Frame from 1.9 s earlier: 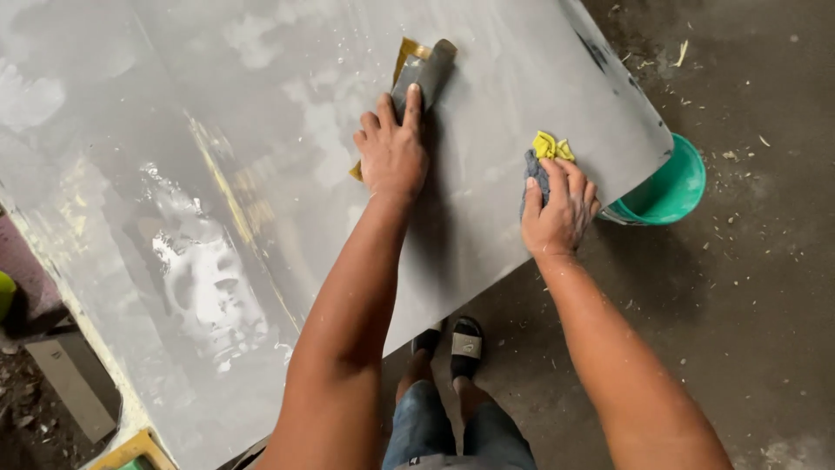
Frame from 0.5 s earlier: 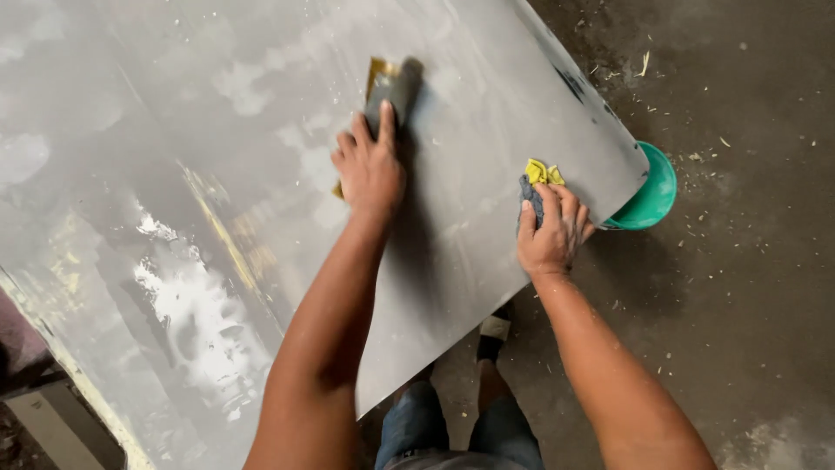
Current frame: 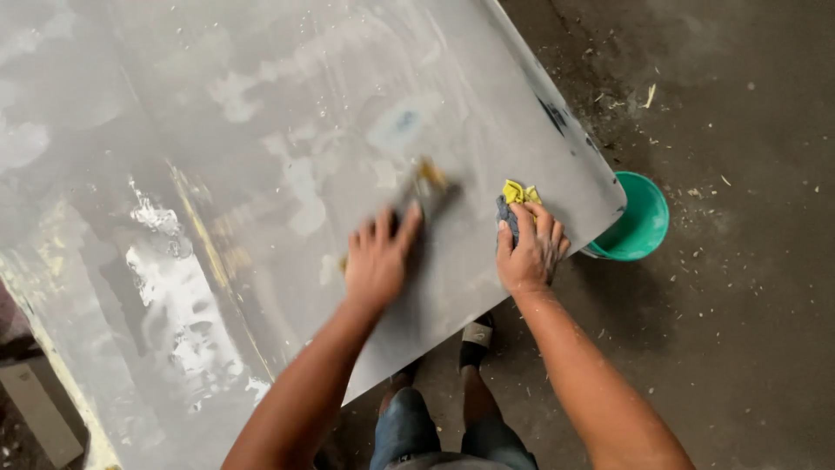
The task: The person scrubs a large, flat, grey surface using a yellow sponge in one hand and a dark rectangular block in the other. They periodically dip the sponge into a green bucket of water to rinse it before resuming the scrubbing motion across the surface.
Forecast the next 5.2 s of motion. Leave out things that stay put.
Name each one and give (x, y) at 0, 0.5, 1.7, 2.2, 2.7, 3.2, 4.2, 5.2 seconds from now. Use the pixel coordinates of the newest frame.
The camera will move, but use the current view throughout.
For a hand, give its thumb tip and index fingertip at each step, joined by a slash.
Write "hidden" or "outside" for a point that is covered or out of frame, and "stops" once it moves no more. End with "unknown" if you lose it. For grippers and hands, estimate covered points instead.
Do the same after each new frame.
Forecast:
sanding block wrapped in dark sandpaper: (407, 214) (405, 334) (340, 196) (294, 189) (371, 314) (369, 326) (303, 183) (332, 246)
yellow and grey sponge cloth: (518, 208) (517, 219) (465, 218) (466, 222) (465, 221) (464, 222) (433, 226) (410, 189)
left hand: (390, 252)/(414, 207) (393, 370)/(405, 329) (336, 232)/(340, 181) (298, 223)/(295, 179) (359, 353)/(375, 308) (357, 365)/(372, 319) (321, 215)/(301, 175) (347, 287)/(327, 240)
right hand: (500, 227)/(511, 205) (496, 240)/(508, 217) (447, 241)/(456, 217) (446, 245)/(455, 222) (445, 245)/(454, 223) (444, 246)/(453, 223) (425, 245)/(433, 220) (406, 206)/(407, 178)

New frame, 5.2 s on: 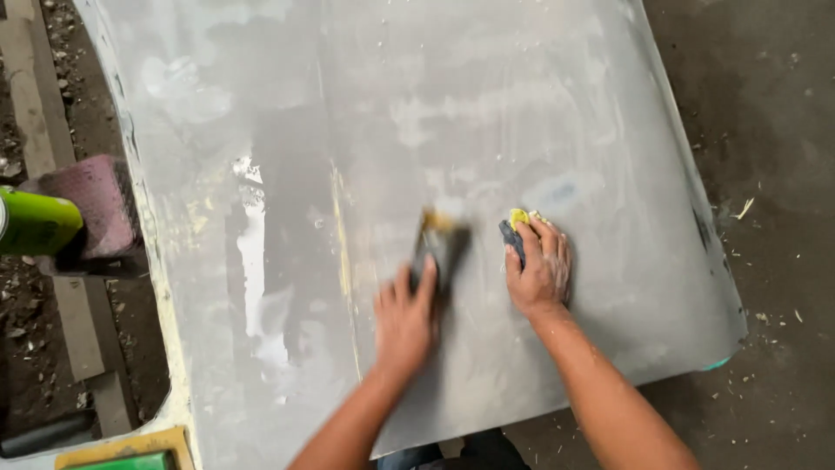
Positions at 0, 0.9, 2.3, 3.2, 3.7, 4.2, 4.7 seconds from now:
sanding block wrapped in dark sandpaper: (429, 266) (431, 271) (450, 262) (446, 127) (446, 252) (446, 196) (418, 103)
yellow and grey sponge cloth: (522, 232) (516, 210) (514, 207) (521, 195) stops
left hand: (432, 308)/(429, 260) (420, 307)/(434, 265) (434, 298)/(454, 255) (437, 162)/(448, 114) (431, 289)/(451, 248) (436, 237)/(452, 188) (419, 153)/(423, 100)
right hand: (511, 248)/(522, 222) (505, 227)/(514, 199) (502, 226)/(512, 198) (511, 209)/(522, 186) (509, 211)/(519, 188) stops

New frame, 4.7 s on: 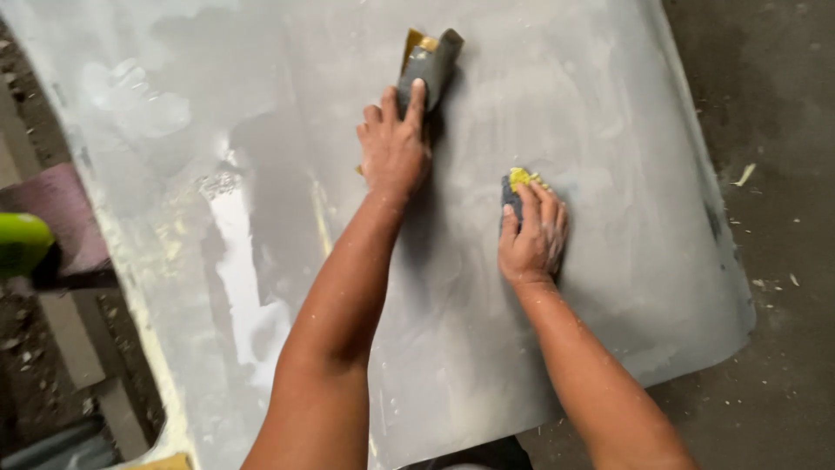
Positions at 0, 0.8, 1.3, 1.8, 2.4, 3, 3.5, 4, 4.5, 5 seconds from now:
sanding block wrapped in dark sandpaper: (414, 94) (365, 84) (399, 97) (446, 251) (435, 217) (436, 175) (430, 65) (494, 232) (474, 194) (378, 55)
yellow and grey sponge cloth: (521, 192) (523, 202) (522, 201) (524, 200) (527, 202) (530, 202) (573, 176) (581, 178) (585, 183) (521, 229)
left hand: (416, 148)/(419, 91) (371, 132)/(361, 72) (400, 147)/(400, 86) (425, 290)/(446, 245) (426, 266)/(436, 215) (431, 219)/(437, 168) (436, 102)/(433, 51) (478, 274)/(504, 228) (462, 236)/(478, 186) (391, 95)/(379, 44)
right hand: (509, 212)/(521, 187) (513, 218)/(525, 192) (512, 217)/(524, 192) (512, 218)/(524, 193) (516, 219)/(527, 195) (515, 220)/(528, 194) (563, 193)/(574, 164) (569, 197)/(582, 169) (576, 201)/(590, 175) (512, 255)/(522, 224)

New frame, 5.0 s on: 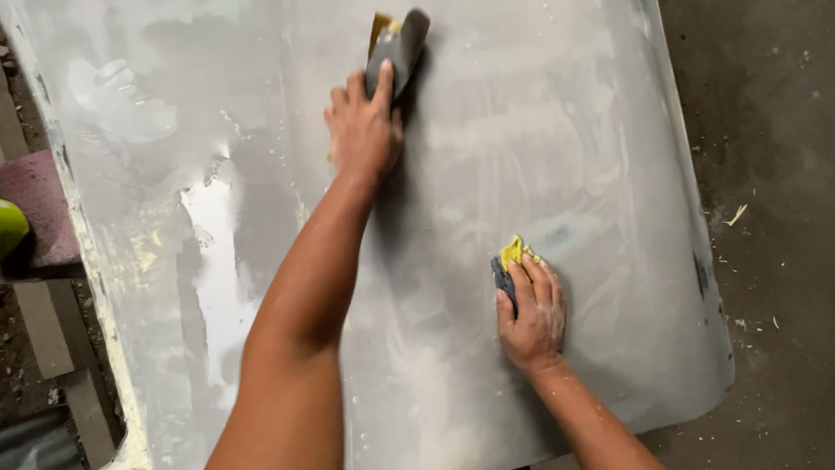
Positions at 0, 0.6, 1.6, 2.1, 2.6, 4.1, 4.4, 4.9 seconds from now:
sanding block wrapped in dark sandpaper: (385, 76) (385, 164) (411, 142) (300, 218) (291, 223) (286, 225) (287, 230) (284, 224)
yellow and grey sponge cloth: (514, 268) (508, 263) (469, 305) (350, 229) (590, 65) (416, 248) (490, 98) (549, 178)
left hand: (395, 117)/(387, 65) (390, 207)/(383, 153) (408, 186)/(413, 132) (320, 252)/(296, 215) (313, 255)/(290, 219) (308, 257)/(285, 223) (306, 261)/(285, 226) (302, 256)/(280, 220)
right hand: (503, 293)/(516, 263) (496, 285)/(510, 256) (458, 341)/(465, 305) (356, 261)/(344, 228) (575, 83)/(602, 56) (414, 278)/(412, 243) (483, 124)/(491, 97) (501, 210)/(524, 176)

